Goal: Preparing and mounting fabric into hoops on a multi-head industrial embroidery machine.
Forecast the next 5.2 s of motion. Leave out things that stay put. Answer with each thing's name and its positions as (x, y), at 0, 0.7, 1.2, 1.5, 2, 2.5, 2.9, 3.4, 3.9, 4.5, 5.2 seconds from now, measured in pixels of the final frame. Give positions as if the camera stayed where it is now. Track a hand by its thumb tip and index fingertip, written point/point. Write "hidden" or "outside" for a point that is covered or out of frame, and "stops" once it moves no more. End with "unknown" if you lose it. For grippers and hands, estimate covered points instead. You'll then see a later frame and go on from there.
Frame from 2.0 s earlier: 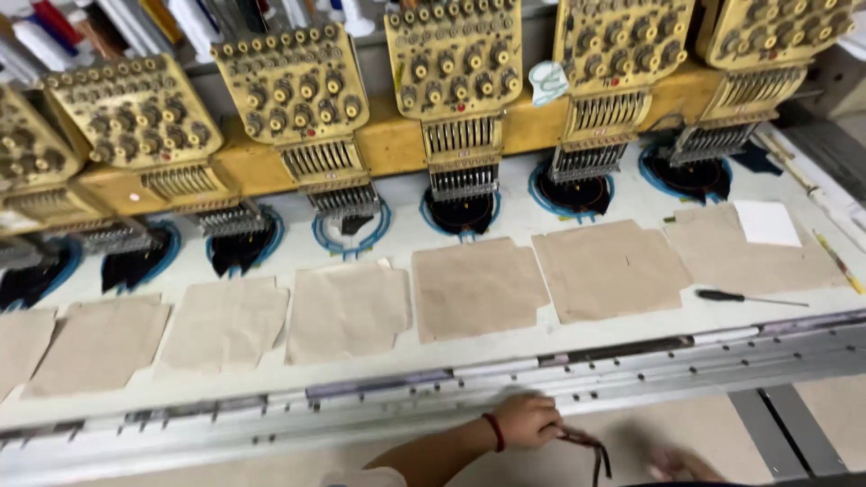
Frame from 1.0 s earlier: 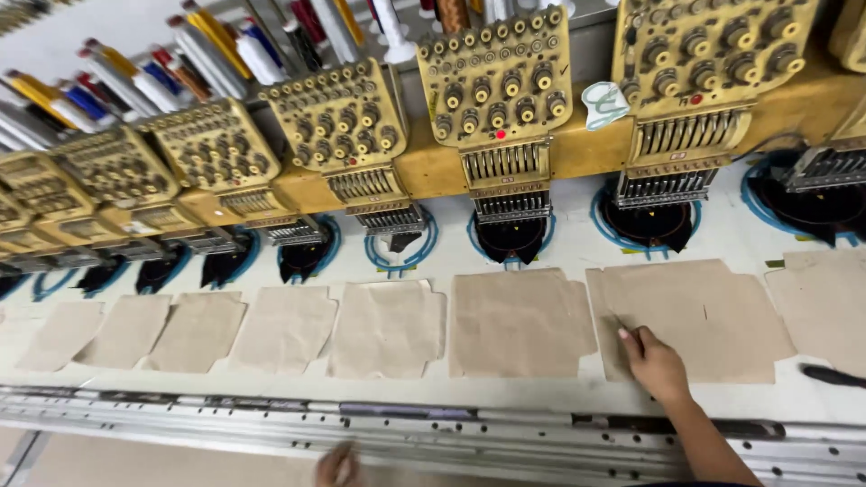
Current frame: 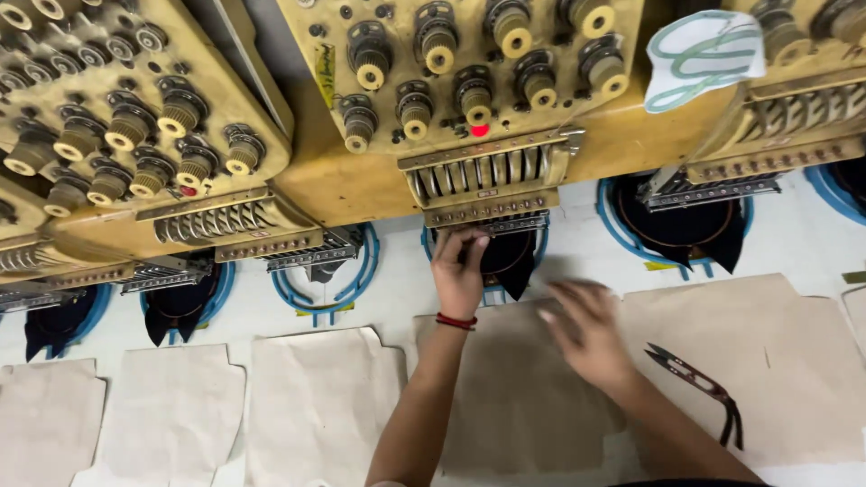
left hand: (483, 237)/(483, 235) (482, 336)/(482, 336) (372, 478)/(372, 478) (421, 454)/(423, 454) (477, 328)/(484, 327) (473, 323)/(476, 324) (468, 322)/(475, 324) (463, 320)/(468, 322) (457, 319)/(465, 325) (455, 319)/(464, 324) (491, 264)/(492, 256)
right hand: (548, 317)/(546, 288) (492, 280)/(490, 273) (507, 270)/(507, 246) (510, 268)/(509, 247) (510, 270)/(509, 252) (512, 262)/(515, 252) (510, 264)/(511, 250) (510, 260)/(500, 253) (505, 253)/(500, 256) (505, 251)/(507, 253) (518, 251)/(523, 243)

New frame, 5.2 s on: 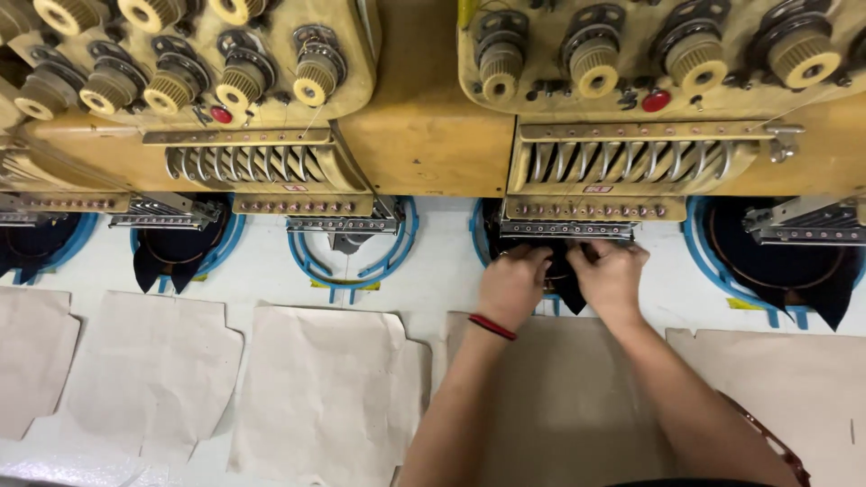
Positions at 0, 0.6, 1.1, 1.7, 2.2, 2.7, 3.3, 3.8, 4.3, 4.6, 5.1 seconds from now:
thread snips with cord: (763, 432) (769, 422) (773, 414) (625, 261) (621, 255) (619, 255) (617, 256) (618, 257) (615, 258) (615, 257) (621, 263)
left hand: (545, 264)/(547, 254) (543, 245)/(535, 251) (537, 244)/(531, 255) (536, 242)/(534, 243) (535, 245)/(533, 244) (533, 245)/(533, 242) (535, 246)/(534, 242) (531, 245)/(531, 232) (536, 245)/(535, 232) (539, 245)/(538, 237) (291, 355)/(293, 334)
right hand: (571, 252)/(577, 245) (633, 322)/(639, 286) (762, 422)/(750, 397) (584, 256)/(593, 242) (582, 251)/(593, 238) (580, 250)/(593, 240) (581, 250)/(591, 240) (580, 253)/(590, 240) stops

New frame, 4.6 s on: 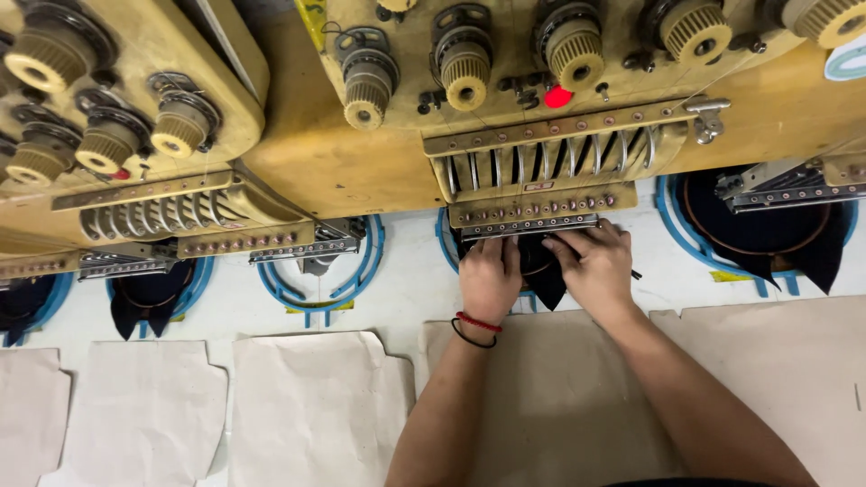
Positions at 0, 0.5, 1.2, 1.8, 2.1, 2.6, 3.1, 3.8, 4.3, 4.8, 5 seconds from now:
thread snips with cord: (578, 248) (578, 251) (623, 252) (622, 253) (621, 249) (621, 251) (582, 250) (602, 320) (552, 352) (552, 354) (542, 353)
brown hoop with dark fabric and white backing: (534, 258) (534, 258) (534, 258) (521, 262) (523, 264) (532, 312) (525, 443) (510, 386) (509, 387) (502, 384) (503, 380)
left hand: (508, 241)/(506, 233) (279, 382)/(278, 361) (530, 316)/(525, 281) (533, 319)/(523, 275) (526, 302)/(523, 266) (524, 359)/(532, 326) (460, 429)/(496, 393) (462, 388)/(467, 345) (468, 385)/(465, 332) stops
right hand: (550, 243)/(552, 234) (552, 243)/(557, 237) (609, 261)/(603, 243) (604, 263)/(599, 241) (604, 264)/(598, 240) (611, 263)/(597, 243) (564, 252)/(571, 233) (609, 337)/(595, 298) (561, 362)/(539, 329) (559, 363)/(538, 335) (548, 364)/(527, 337)

